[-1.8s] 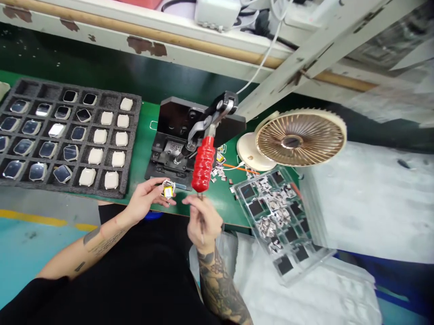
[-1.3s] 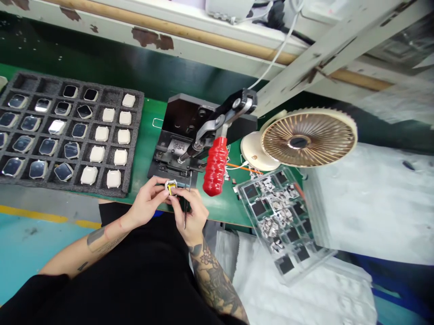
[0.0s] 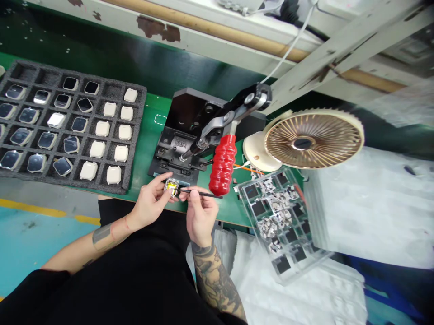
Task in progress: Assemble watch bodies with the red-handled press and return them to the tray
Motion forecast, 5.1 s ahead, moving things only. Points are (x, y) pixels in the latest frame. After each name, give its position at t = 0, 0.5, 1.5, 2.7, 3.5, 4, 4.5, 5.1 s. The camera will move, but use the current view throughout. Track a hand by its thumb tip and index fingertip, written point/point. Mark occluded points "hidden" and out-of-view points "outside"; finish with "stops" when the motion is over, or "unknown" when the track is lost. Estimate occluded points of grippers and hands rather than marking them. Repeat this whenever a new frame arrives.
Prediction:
black tweezers: (200, 193) (216, 198) (205, 182) stops
watch body: (172, 188) (169, 182) (185, 195) (186, 195) (181, 192) (184, 195) (188, 198) (178, 198)
white watch back cover: hidden hidden hidden hidden hidden hidden outside (179, 197)
left hand: (175, 189)/(175, 177) (170, 183)/(170, 174) (185, 200)/(185, 190) (183, 195)/(185, 194) (183, 195)/(183, 196) unknown
right hand: (192, 192)/(188, 191) (213, 196)/(208, 195) (230, 194)/(233, 184) (215, 194)/(214, 190) (181, 202)/(181, 188) outside outside (182, 204)/(182, 197)

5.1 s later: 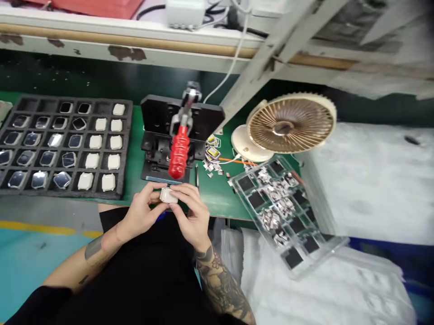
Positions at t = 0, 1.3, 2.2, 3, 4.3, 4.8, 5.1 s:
red press handle: (179, 153) (192, 156) (183, 156) stops
black tweezers: (197, 175) (197, 175) (197, 175) hidden (205, 177) (199, 204) (189, 194)
watch body: (168, 196) (156, 182) (150, 178) hidden hidden hidden hidden
watch body: (83, 108) (83, 108) (83, 108) (83, 108) hidden (131, 165) (159, 183)
watch body: hidden hidden hidden (149, 173) (104, 110) stops
left hand: (170, 204)/(167, 188) (154, 181)/(159, 173) (147, 184)/(153, 172) (141, 174)/(151, 169) unknown
right hand: (172, 201)/(170, 193) (180, 181)/(196, 158) (172, 169)/(163, 164) (169, 178)/(172, 159) (197, 186)/(191, 181) (187, 199)/(185, 191) (178, 191)/(173, 185)

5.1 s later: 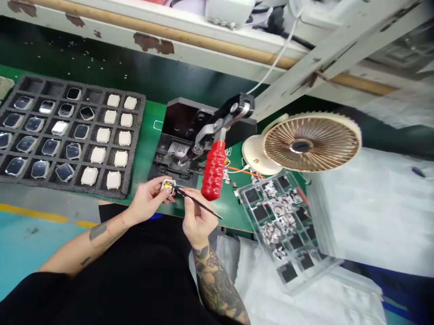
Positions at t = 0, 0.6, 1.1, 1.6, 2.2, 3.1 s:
black tweezers: (199, 203) (194, 190) (207, 197) (267, 143) (203, 186) (203, 186)
watch body: (168, 187) (169, 188) (169, 185) (170, 189) (187, 198) (179, 201)
left hand: (174, 190)/(174, 180) (173, 192)/(174, 179) (169, 186)/(171, 174) (169, 190)/(168, 175) (190, 204)/(185, 191) (187, 210)/(185, 190)
right hand: (187, 198)/(184, 192) (188, 192)/(184, 188) (199, 195)/(194, 192) (264, 144)/(259, 138) (250, 232)/(263, 220) (313, 280)/(322, 288)

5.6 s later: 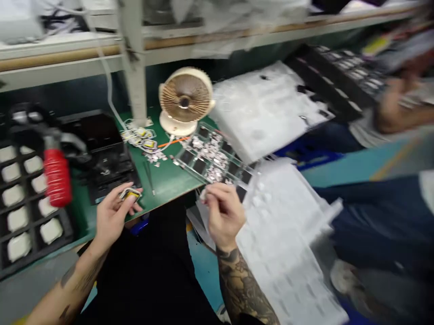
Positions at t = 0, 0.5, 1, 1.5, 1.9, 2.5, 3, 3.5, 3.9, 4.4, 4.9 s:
watch body: (132, 194) (115, 198) (115, 198) (119, 205) (124, 204) (119, 202) (117, 204) (120, 204) (118, 203) (119, 204) (127, 201)
clear plastic tray of black pads: (214, 161) (214, 161) (214, 161) (214, 161) (214, 161) (210, 159) (211, 160) (214, 155) (203, 150) (200, 149) (196, 154)
white watch back cover: (204, 194) (118, 196) hidden hidden hidden hidden hidden hidden hidden hidden hidden
left hand: (134, 195)/(131, 184) (120, 203)/(117, 190) (111, 202)/(115, 190) (119, 209)/(121, 201) (124, 207)/(125, 201) (122, 203)/(120, 196) (123, 204)/(118, 195) (123, 205)/(120, 196) (123, 206)/(119, 196) (123, 206)/(120, 197) (126, 202)/(129, 198)
right hand: (211, 196)/(209, 190) (120, 203)/(112, 194) (125, 198)/(119, 187) (121, 202)/(121, 203) (196, 158)/(191, 154) (209, 149)/(205, 147) (224, 194)/(224, 187) (215, 186)/(216, 189) (199, 177)/(199, 177) (204, 174)/(201, 175) (167, 180)/(167, 179)

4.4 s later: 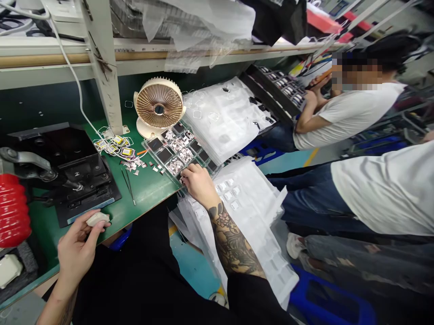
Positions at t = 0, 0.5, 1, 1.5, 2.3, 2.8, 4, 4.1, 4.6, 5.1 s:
red press handle: (12, 210) (12, 210) (12, 210) (67, 187) (33, 24) (33, 24) (33, 24) (33, 24) (40, 116) (46, 187)
watch body: hidden hidden hidden hidden hidden (90, 200) (85, 215) (52, 229) outside outside
watch body: (98, 218) (107, 214) (94, 216) (78, 221) (65, 238) (74, 229) hidden hidden hidden hidden
left hand: (104, 220)/(99, 210) (107, 215)/(109, 210) (100, 217)/(103, 211) (79, 221)/(84, 212) (74, 233)/(71, 233) (80, 229)/(72, 209) (91, 219)/(90, 203) (72, 228)/(76, 216) outside outside
right hand: (184, 177)/(181, 178) (149, 187)/(148, 186) (102, 210)/(101, 209) (92, 201)/(88, 186) (99, 200)/(79, 194) (106, 200)/(88, 190) (103, 215)/(78, 212) (91, 220)/(61, 221) unknown

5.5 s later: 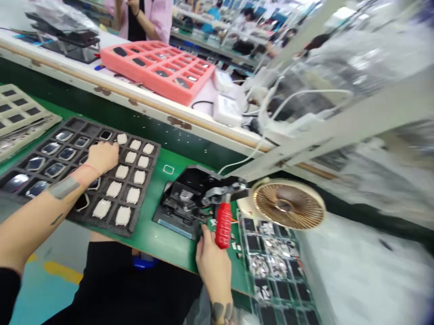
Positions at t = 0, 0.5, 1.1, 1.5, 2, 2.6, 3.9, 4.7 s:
black tweezers: (212, 240) (221, 251) (208, 263) (208, 252) (216, 257) (234, 226) (207, 244) hidden
watch body: (112, 150) (143, 202) (181, 239) (181, 241) (180, 236) (179, 237) (183, 240) (188, 251)
left hand: (122, 157)/(117, 152) (149, 205)/(150, 196) (185, 243)/(184, 232) (183, 245)/(185, 233) (181, 236)/(182, 227) (180, 237)/(180, 226) (181, 238)/(181, 234) (189, 257)/(182, 260)
right hand: (203, 238)/(201, 229) (220, 253)/(215, 246) (198, 258)/(196, 251) (199, 248)/(195, 244) (211, 254)/(207, 251) (238, 220)/(233, 212) (237, 257)/(235, 258) (194, 252)/(193, 249)

